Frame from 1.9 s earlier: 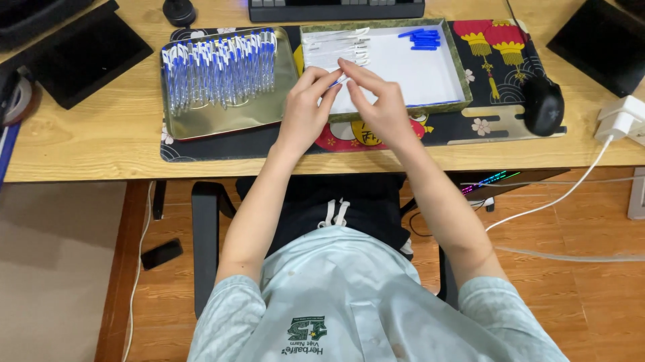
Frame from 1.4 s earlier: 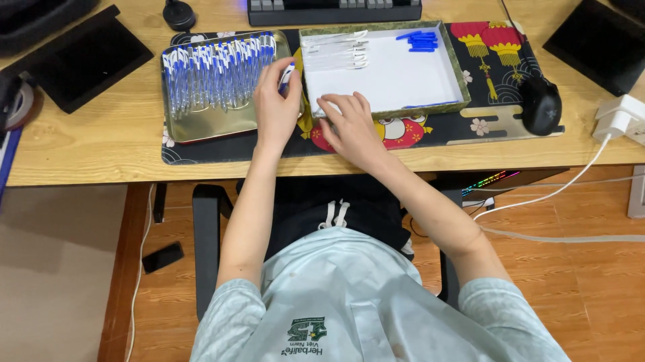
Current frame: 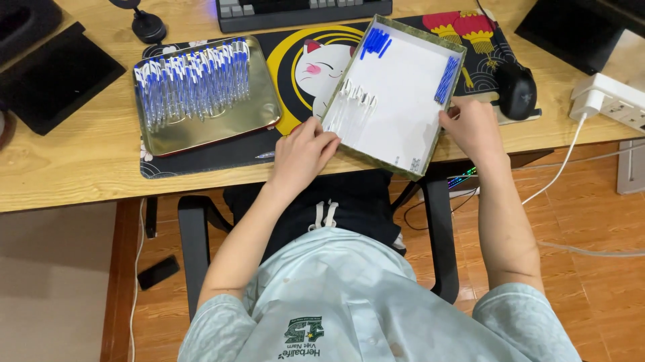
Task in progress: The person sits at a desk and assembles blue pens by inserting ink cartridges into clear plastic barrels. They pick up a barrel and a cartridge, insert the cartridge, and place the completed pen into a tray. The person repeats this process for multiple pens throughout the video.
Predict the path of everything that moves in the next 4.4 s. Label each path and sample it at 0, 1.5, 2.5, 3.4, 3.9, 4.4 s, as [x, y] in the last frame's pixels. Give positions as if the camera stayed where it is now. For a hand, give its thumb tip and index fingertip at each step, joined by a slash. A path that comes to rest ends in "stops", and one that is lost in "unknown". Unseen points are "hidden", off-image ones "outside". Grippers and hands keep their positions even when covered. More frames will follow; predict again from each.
shallow green cardboard box with white interior: [393, 97] [378, 93] [382, 77] stops
clear pen with white clip and blue ink: hidden hidden [251, 144] [293, 160] [316, 165] [309, 167]
blue pen plunger: hidden hidden hidden [317, 151] [335, 152] hidden
left hand: [336, 142]/[334, 143] [380, 140]/[373, 129] [283, 128]/[272, 122] [322, 152]/[316, 147] [331, 164]/[334, 147] [324, 168]/[322, 160]
right hand: [434, 113]/[445, 116] [402, 44]/[393, 40] [354, 97]/[353, 91] [344, 150]/[336, 140] [343, 158]/[336, 148] [339, 160]/[333, 146]

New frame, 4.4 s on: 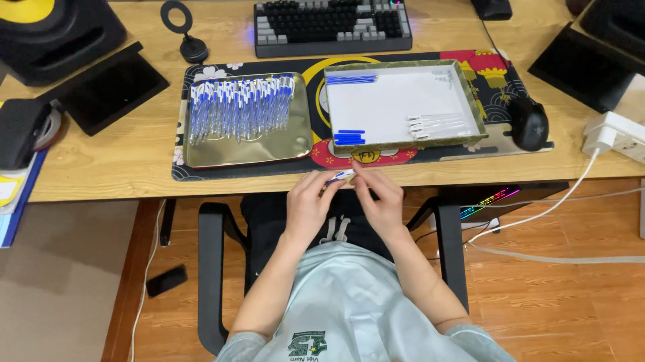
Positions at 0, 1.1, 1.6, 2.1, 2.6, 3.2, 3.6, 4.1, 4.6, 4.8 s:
clear pen with white clip and blue ink: [329, 180] [344, 175] [271, 108] [286, 100] hidden hidden hidden hidden hidden hidden
clear pen barrel with white clip: [435, 117] [435, 117] [435, 117] [435, 117] [429, 114] [394, 100] [345, 116] [341, 118] [343, 120] [346, 120]
left hand: [342, 181]/[341, 175] [341, 180]/[347, 167] [277, 111]/[271, 97] [302, 120]/[301, 114] [320, 144]/[324, 141] [332, 136]/[333, 130] [348, 124]/[349, 106] [341, 127]/[342, 113] [344, 129]/[346, 116] [345, 130]/[347, 117]
right hand: [357, 175]/[353, 162] [386, 162]/[379, 151] [372, 164]/[365, 161] [403, 138]/[395, 134] [426, 115]/[423, 110] [390, 104]/[388, 86] [351, 117]/[350, 103] [433, 78]/[431, 83] [442, 78]/[444, 85] [441, 79]/[444, 81]

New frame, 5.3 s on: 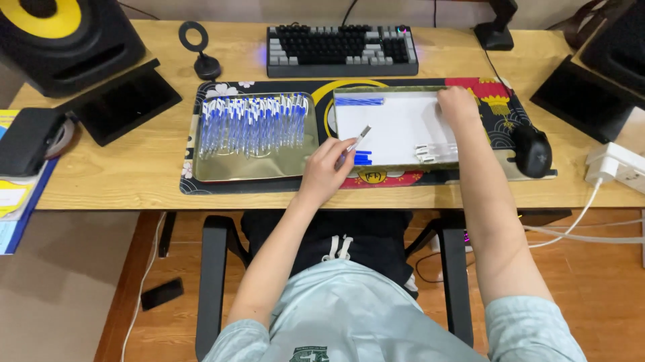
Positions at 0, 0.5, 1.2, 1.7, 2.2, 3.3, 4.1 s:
small metal spring: hidden hidden hidden [389, 103] [373, 135] hidden hidden
left hand: [354, 152]/[357, 142] [354, 153]/[357, 143] [352, 153]/[353, 145] [349, 151]/[349, 144] stops
right hand: [446, 100]/[444, 102] [446, 101]/[442, 105] [436, 89]/[432, 83] [394, 104]/[393, 95] [377, 133]/[376, 126] [381, 113]/[378, 110] [367, 100]/[370, 100]

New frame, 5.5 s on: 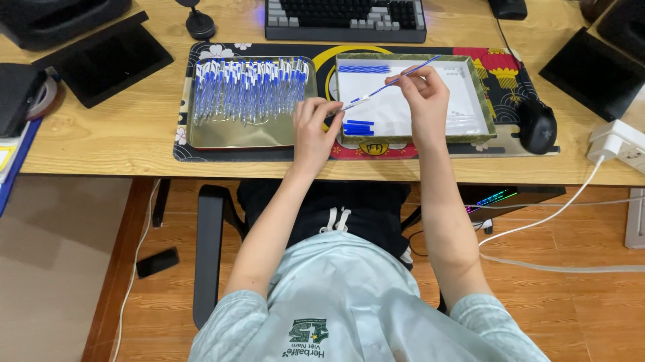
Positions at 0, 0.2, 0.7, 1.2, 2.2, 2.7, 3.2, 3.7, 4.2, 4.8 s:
thin blue ink cartridge: [405, 75] [395, 78] [380, 89] hidden hidden hidden hidden hidden hidden hidden
blue pen plunger: hidden hidden hidden [358, 122] [380, 77] [383, 90] [380, 96] [382, 93] [379, 95] [377, 96]
right hand: [400, 76]/[402, 77] [389, 83]/[390, 78] [373, 91]/[375, 86] [367, 115]/[365, 107] [385, 89]/[384, 76] [388, 95]/[386, 86] [387, 98]/[380, 92] [380, 99]/[375, 91] [372, 99]/[367, 97] [386, 92]/[384, 92]

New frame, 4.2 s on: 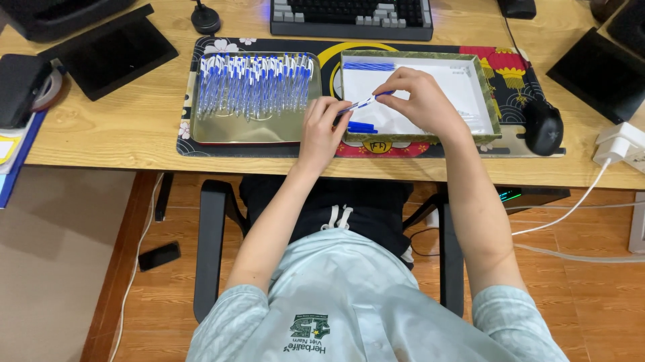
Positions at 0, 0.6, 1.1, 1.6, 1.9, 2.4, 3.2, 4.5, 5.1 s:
clear pen barrel with white clip: [348, 109] [347, 110] [352, 111] [356, 118] [358, 116] [356, 112] [360, 112] hidden hidden
left hand: [350, 113]/[349, 103] [350, 114]/[349, 104] [351, 117]/[352, 106] [357, 120]/[361, 115] [358, 119]/[362, 111] [355, 117]/[359, 109] [358, 116]/[361, 107] [349, 81]/[350, 80] [360, 122]/[360, 120]
right hand: [378, 97]/[373, 95] [391, 91]/[390, 90] [379, 98]/[380, 101] [383, 116]/[387, 112] [384, 113]/[388, 109] [391, 88]/[381, 100] [387, 89]/[384, 102] [402, 75]/[397, 90] [428, 119]/[432, 109]

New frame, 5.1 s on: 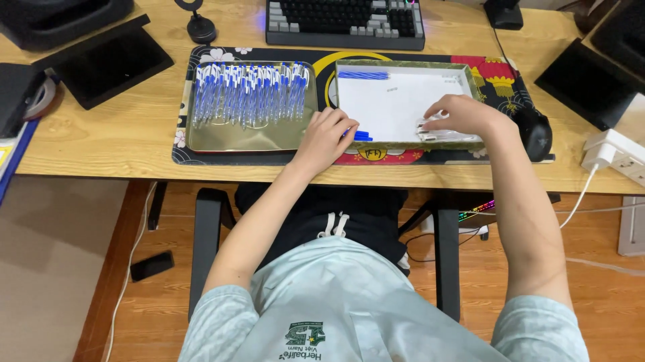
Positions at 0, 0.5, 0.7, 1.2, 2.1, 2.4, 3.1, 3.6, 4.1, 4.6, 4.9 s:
clear pen barrel with white clip: [443, 125] [445, 123] [445, 123] [444, 119] [391, 106] [379, 106] [340, 103] [341, 106] [337, 104] [334, 102] [331, 100]
small metal spring: [392, 89] [392, 89] [392, 89] [392, 89] hidden hidden hidden [398, 102] [385, 94] [360, 90] [355, 88]
left hand: [355, 130]/[355, 128] [354, 130]/[354, 129] [354, 130]/[354, 129] [355, 130]/[354, 129] [390, 114]/[391, 102] [379, 110]/[380, 103] [343, 106]/[346, 99] [343, 110]/[346, 103] [341, 109]/[342, 100] [338, 107]/[340, 98] [336, 105]/[338, 95]
right hand: [422, 127]/[425, 117] [430, 128]/[432, 121] [431, 125]/[431, 119] [432, 124]/[432, 118] [397, 106]/[393, 101] [401, 93]/[394, 85] [396, 96]/[396, 95] [399, 107]/[403, 106] [383, 93]/[386, 85] [361, 91]/[360, 81] [357, 88]/[357, 77]

